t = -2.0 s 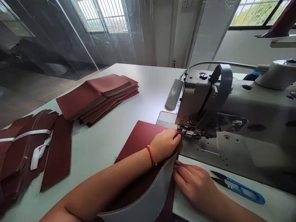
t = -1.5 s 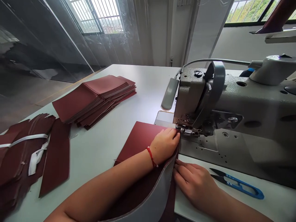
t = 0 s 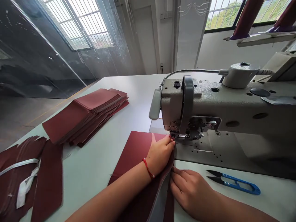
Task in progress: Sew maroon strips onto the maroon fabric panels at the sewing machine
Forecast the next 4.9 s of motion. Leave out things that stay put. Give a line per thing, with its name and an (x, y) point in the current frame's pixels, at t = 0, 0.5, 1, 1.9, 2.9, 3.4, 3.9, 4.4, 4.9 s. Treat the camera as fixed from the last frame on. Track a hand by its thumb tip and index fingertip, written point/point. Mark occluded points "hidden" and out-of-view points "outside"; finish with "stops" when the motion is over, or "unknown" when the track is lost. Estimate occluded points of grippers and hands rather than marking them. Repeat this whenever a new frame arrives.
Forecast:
maroon fabric panel: (136, 177) (139, 176) (138, 179) (142, 179) (143, 180) (143, 179) (143, 179) (141, 181) (142, 181)
maroon fabric strip: (164, 182) (164, 182) (167, 195) (169, 198) (170, 198) (170, 198) (172, 197) (172, 198) (171, 195)
left hand: (172, 146)/(174, 147) (173, 143)/(173, 145) (169, 186)/(181, 185) (166, 194)/(177, 189) (164, 201)/(178, 186) (164, 199)/(178, 187) (160, 201)/(177, 188) (164, 194)/(172, 189) (167, 161)/(164, 170)
right hand: (177, 185)/(174, 190) (176, 180)/(175, 185) outside/(159, 214) outside/(171, 215) outside outside unknown

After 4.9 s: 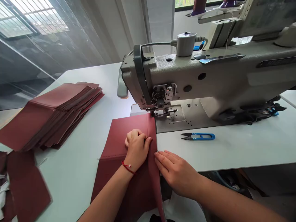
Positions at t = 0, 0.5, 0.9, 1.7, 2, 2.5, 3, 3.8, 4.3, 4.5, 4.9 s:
maroon fabric panel: (126, 157) (127, 158) (126, 154) (128, 140) (130, 134) (132, 123) (129, 120) (130, 123) stops
maroon fabric strip: (153, 160) (153, 159) (153, 159) (153, 144) (152, 134) (152, 125) stops
left hand: (148, 137)/(146, 145) (148, 137)/(151, 125) (149, 136)/(152, 124) (150, 122)/(151, 114) (150, 121)/(151, 110) unknown
right hand: (163, 169)/(154, 159) (164, 169)/(154, 159) (167, 168)/(155, 159) (163, 146)/(153, 139) (162, 137)/(152, 131) (161, 128)/(153, 123) (161, 130)/(155, 127) (169, 152)/(157, 150) (166, 159)/(158, 157) (164, 160)/(159, 159) (164, 160)/(159, 159)

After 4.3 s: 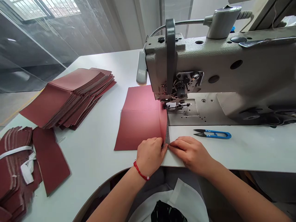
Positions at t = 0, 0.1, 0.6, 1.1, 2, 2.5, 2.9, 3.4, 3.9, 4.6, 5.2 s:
left hand: (164, 143)/(160, 150) (164, 142)/(164, 146) (164, 146)/(167, 147) (165, 146)/(168, 148) (166, 146)/(167, 148) (164, 147)/(166, 148) (162, 138)/(159, 144) (162, 138)/(160, 144) (161, 139)/(159, 145) (164, 134)/(167, 119) (163, 136)/(165, 122)
right hand: (177, 151)/(168, 148) (176, 151)/(169, 150) (175, 152)/(169, 150) (178, 151)/(169, 146) (177, 151)/(172, 151) (173, 154)/(166, 149) (181, 149)/(167, 148) (183, 150)/(167, 148) (177, 154)/(166, 149) (173, 155)/(165, 148) (174, 156)/(166, 149)

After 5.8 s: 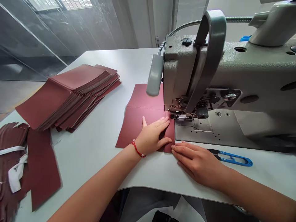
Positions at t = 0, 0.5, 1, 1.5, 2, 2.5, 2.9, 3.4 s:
maroon fabric panel: (148, 110) (148, 99) (146, 96) (147, 96) (147, 96) (146, 96) (145, 94) (147, 91)
maroon fabric strip: (168, 113) (168, 114) (167, 116) (169, 117) (168, 118) (169, 118) (168, 111) (167, 105)
left hand: (170, 139)/(172, 121) (171, 124)/(168, 119) (171, 124)/(171, 125) (172, 125)/(169, 129) (170, 124)/(170, 127) (166, 127)/(168, 130) (166, 124)/(170, 127) (167, 121)/(168, 124)
right hand: (179, 160)/(171, 153) (178, 142)/(170, 138) (178, 133)/(171, 129) (181, 130)/(174, 129) (182, 131)/(175, 132) (179, 135)/(172, 130) (178, 135)/(172, 129) (178, 131)/(172, 124)

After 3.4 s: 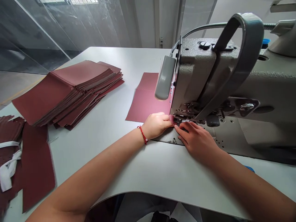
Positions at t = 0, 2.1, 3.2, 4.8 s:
maroon fabric panel: (151, 92) (135, 130) (111, 166) hidden
maroon fabric strip: (171, 108) (161, 130) (145, 163) hidden
blue thread snips: (249, 169) (253, 181) outside hidden
left hand: (170, 124)/(171, 127) (154, 194)/(161, 154) outside/(142, 198) outside
right hand: (181, 135)/(175, 128) (242, 179)/(236, 168) outside/(201, 213) unknown

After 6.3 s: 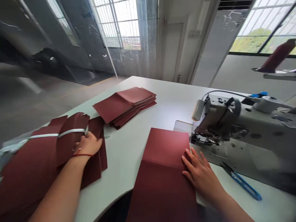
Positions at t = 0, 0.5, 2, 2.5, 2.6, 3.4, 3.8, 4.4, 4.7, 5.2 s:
maroon fabric strip: (93, 153) (205, 190) (201, 207) (193, 177) (192, 171) (187, 169) (190, 169) (191, 169) (191, 166) (192, 168)
left hand: (101, 139)/(91, 137) outside/(201, 195) (213, 197)/(208, 205) (186, 140)/(187, 143) (186, 138)/(187, 140) (192, 146)/(194, 141) stops
right hand: (186, 169)/(182, 159) (200, 181)/(196, 170) (201, 208)/(207, 218) (189, 149)/(189, 150) (195, 159)/(193, 162) (197, 172)/(189, 168) (198, 172)/(190, 170) (199, 173)/(191, 169) (199, 169)/(190, 166) (200, 172)/(191, 167)

